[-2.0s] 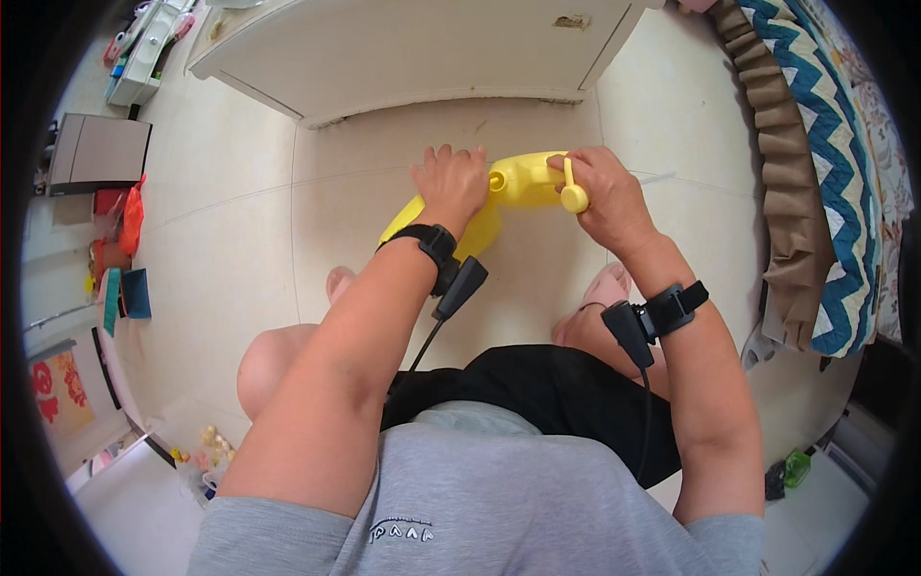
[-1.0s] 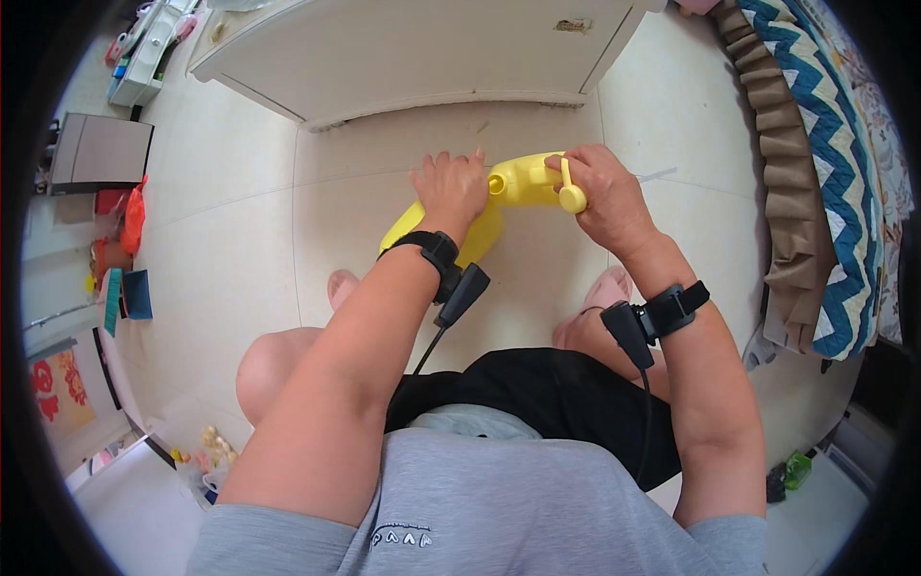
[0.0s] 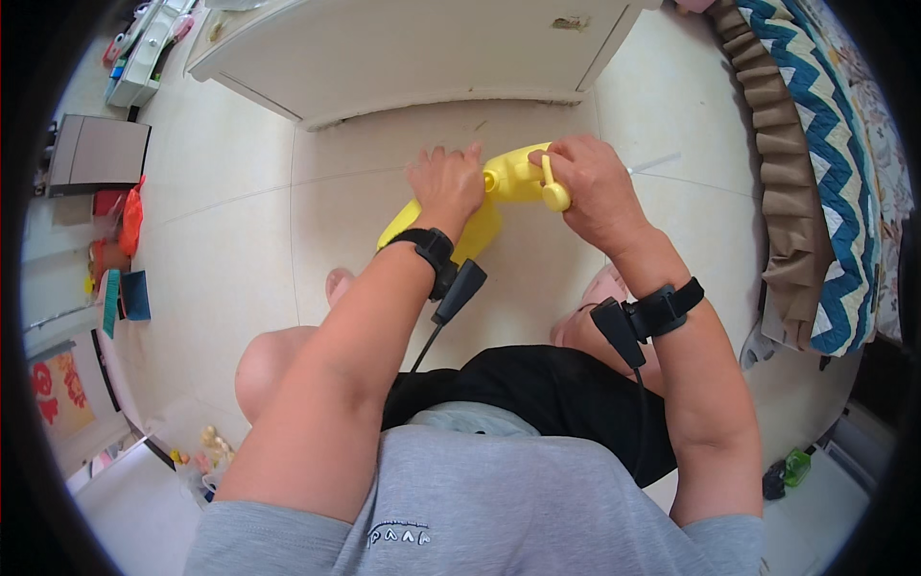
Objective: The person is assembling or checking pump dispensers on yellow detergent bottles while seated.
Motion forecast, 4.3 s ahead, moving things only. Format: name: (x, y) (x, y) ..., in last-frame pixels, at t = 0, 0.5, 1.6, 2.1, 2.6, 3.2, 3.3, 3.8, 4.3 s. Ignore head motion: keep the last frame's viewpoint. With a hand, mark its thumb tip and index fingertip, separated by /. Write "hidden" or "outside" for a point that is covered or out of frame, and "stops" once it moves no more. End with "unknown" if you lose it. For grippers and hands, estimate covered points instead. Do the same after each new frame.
left hand: (475, 150)/(461, 160) (489, 172)/(480, 185) (482, 190)/(464, 199) (481, 192)/(445, 181) (484, 190)/(459, 197) (486, 191)/(454, 186) (484, 192)/(451, 186) (483, 195)/(454, 193) (485, 191)/(449, 183)

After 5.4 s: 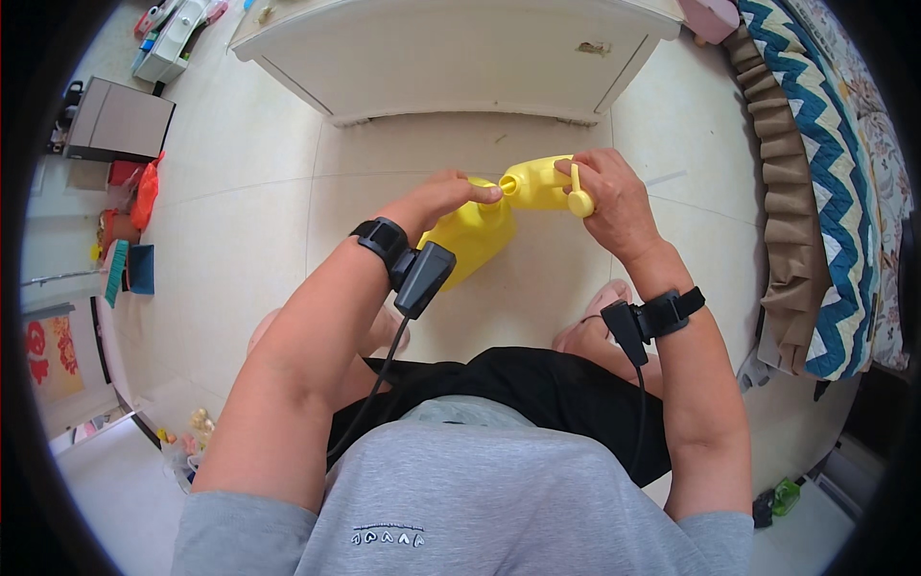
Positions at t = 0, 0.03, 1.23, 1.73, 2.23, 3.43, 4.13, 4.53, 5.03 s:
left hand: (507, 192)/(476, 192) (507, 192)/(474, 191) (500, 197)/(465, 187) (500, 201)/(469, 195) (506, 198)/(469, 186) (505, 197)/(466, 185) stops

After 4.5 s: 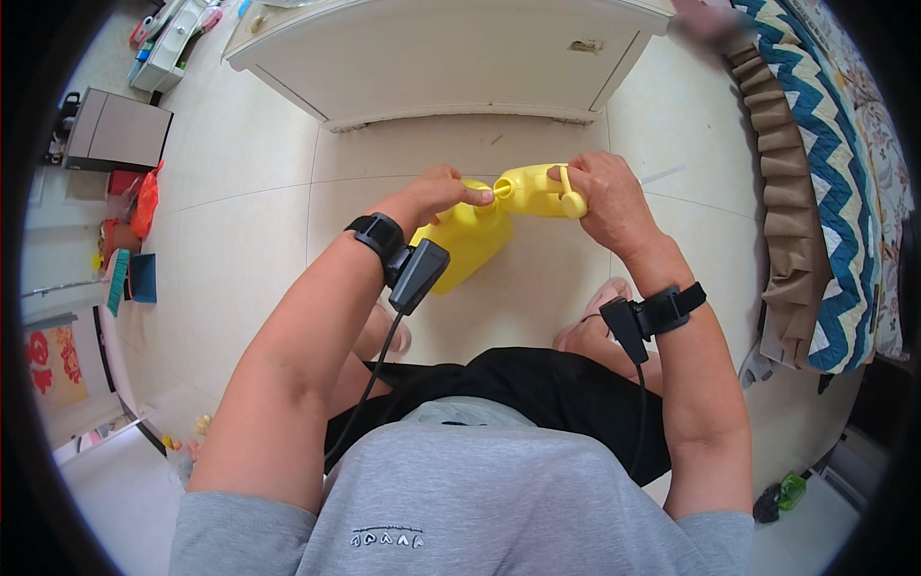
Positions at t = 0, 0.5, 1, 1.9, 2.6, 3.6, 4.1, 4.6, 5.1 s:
left hand: (497, 198)/(457, 182) (496, 200)/(463, 181) (500, 199)/(462, 185) (494, 194)/(456, 184) (491, 197)/(456, 179) (496, 196)/(462, 183) (498, 195)/(468, 189) (495, 195)/(466, 186) (495, 201)/(479, 195)

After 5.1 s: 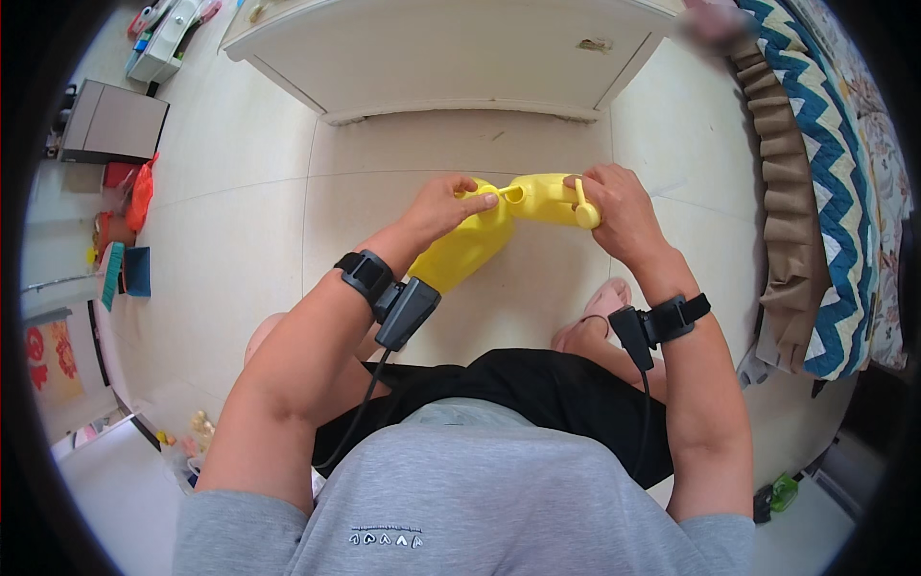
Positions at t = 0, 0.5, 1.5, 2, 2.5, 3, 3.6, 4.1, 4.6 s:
left hand: (495, 200)/(478, 193) (497, 198)/(478, 200) (481, 191)/(459, 192) (479, 194)/(457, 191) (478, 193)/(457, 194) (479, 193)/(456, 188) (480, 194)/(458, 190) stops

